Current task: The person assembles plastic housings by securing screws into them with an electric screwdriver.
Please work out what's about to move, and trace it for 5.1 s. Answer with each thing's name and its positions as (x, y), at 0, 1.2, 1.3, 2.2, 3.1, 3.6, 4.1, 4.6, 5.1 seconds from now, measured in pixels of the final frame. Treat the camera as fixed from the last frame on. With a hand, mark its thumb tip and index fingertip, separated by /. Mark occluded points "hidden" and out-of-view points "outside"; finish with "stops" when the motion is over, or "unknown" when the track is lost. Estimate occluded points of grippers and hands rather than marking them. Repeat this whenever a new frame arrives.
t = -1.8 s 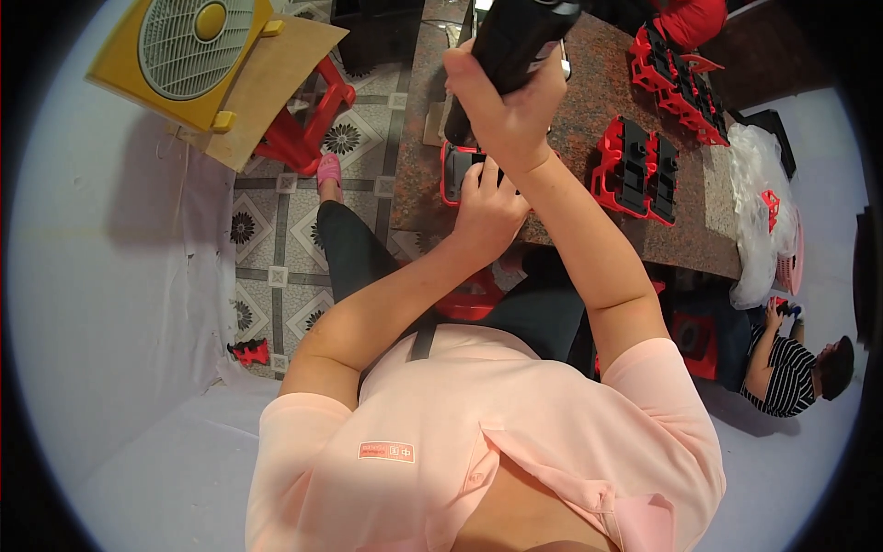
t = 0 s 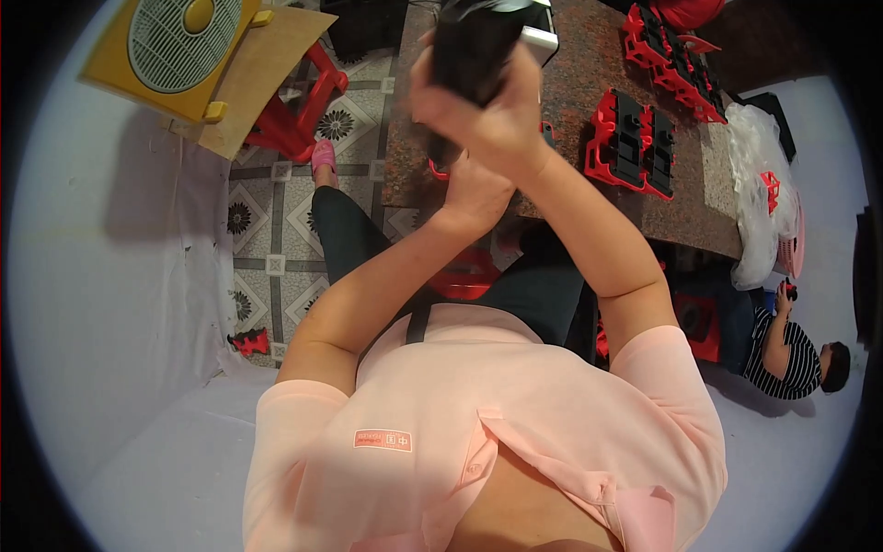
black electric screwdriver: (469, 62) (606, 74) (595, 71) (553, 57) (613, 122) (702, 241) (732, 410) (741, 315) (646, 77)
red and black plastic housing: (486, 155) (464, 159) (462, 159) (464, 160) (458, 157) (528, 181) (675, 343) hidden hidden
red and black plastic housing: (618, 138) (618, 138) (618, 138) (618, 138) (618, 138) (618, 138) (618, 138) (596, 158) (495, 164)
right hand: (403, 100)/(433, 32) (601, 46)/(616, 49) (573, 29)/(596, 33) outside (554, 110)/(590, 80) (673, 263)/(699, 220) (742, 396)/(746, 397) (738, 293)/(755, 293) (632, 35)/(655, 41)

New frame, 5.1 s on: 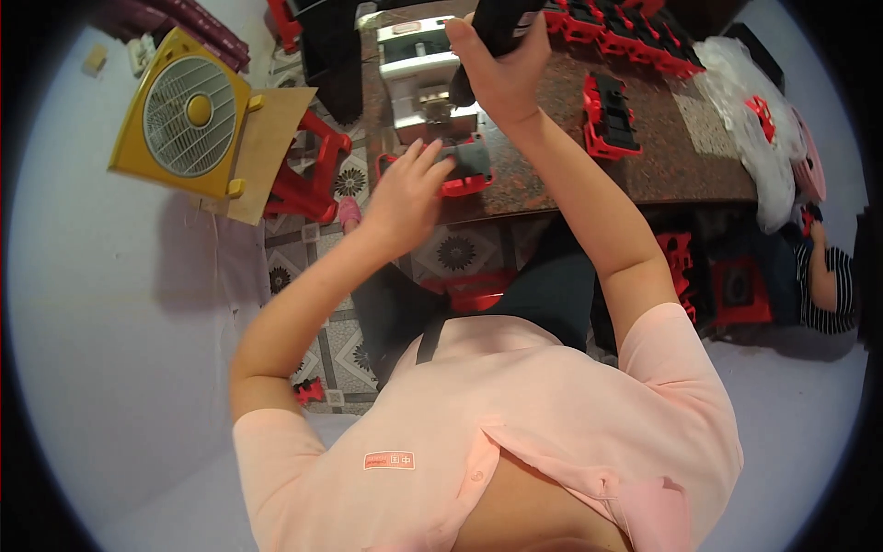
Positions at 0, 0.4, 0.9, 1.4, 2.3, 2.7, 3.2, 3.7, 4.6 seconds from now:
black electric screwdriver: (493, 39) (445, 39) (401, 58) (472, 44) (479, 42) (440, 40) (409, 48) (445, 41) (413, 54)
red and black plastic housing: (439, 170) (393, 168) (366, 164) (303, 159) (422, 146) (403, 154) (369, 161) (356, 157) (352, 165)
left hand: (427, 199)/(447, 163) (459, 188)/(468, 147) (483, 193)/(484, 144) (461, 173)/(442, 138) (488, 191)/(462, 141) (485, 192)/(479, 143) (488, 195)/(482, 144) stops
right hand: (453, 14)/(486, 6) (402, 36)/(437, 25) (381, 29)/(395, 38) (446, 25)/(468, 12) (446, 35)/(477, 18) (393, 49)/(427, 26) (374, 37)/(395, 26) (406, 41)/(433, 27) (382, 38)/(400, 31)

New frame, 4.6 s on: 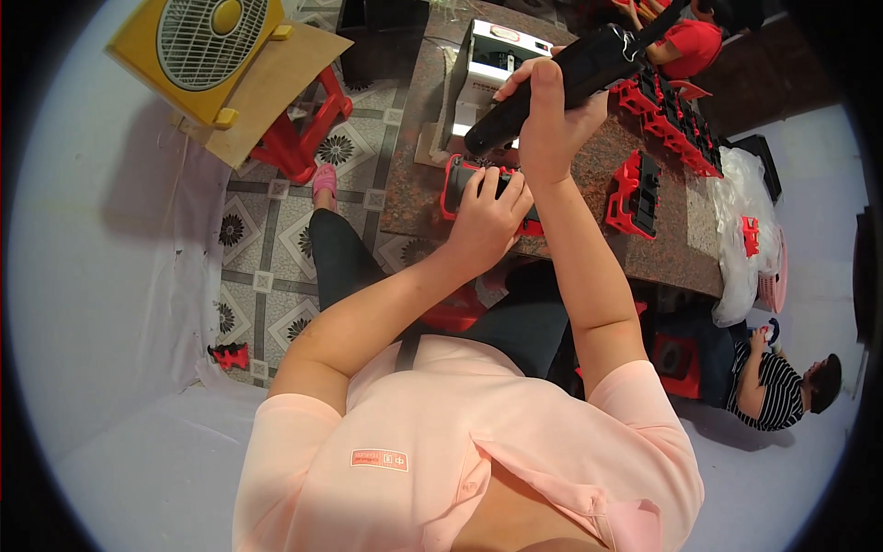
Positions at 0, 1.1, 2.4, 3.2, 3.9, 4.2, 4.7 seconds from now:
black electric screwdriver: (552, 87) (563, 85) (543, 134) (577, 78) (609, 110) (575, 98) (607, 104)
red and black plastic housing: (494, 197) (497, 196) (484, 191) (495, 200) (451, 201) stops
left hand: (513, 226)/(528, 187) (511, 227)/(529, 181) (530, 169)/(525, 147) (510, 228)/(533, 189) (470, 225)/(488, 184) stops
right hand: (539, 55)/(544, 54) (535, 60)/(561, 58) (479, 152)/(514, 96) (534, 60)/(559, 50) (582, 84)/(596, 80) (545, 74)/(567, 75) (578, 64)/(597, 67)

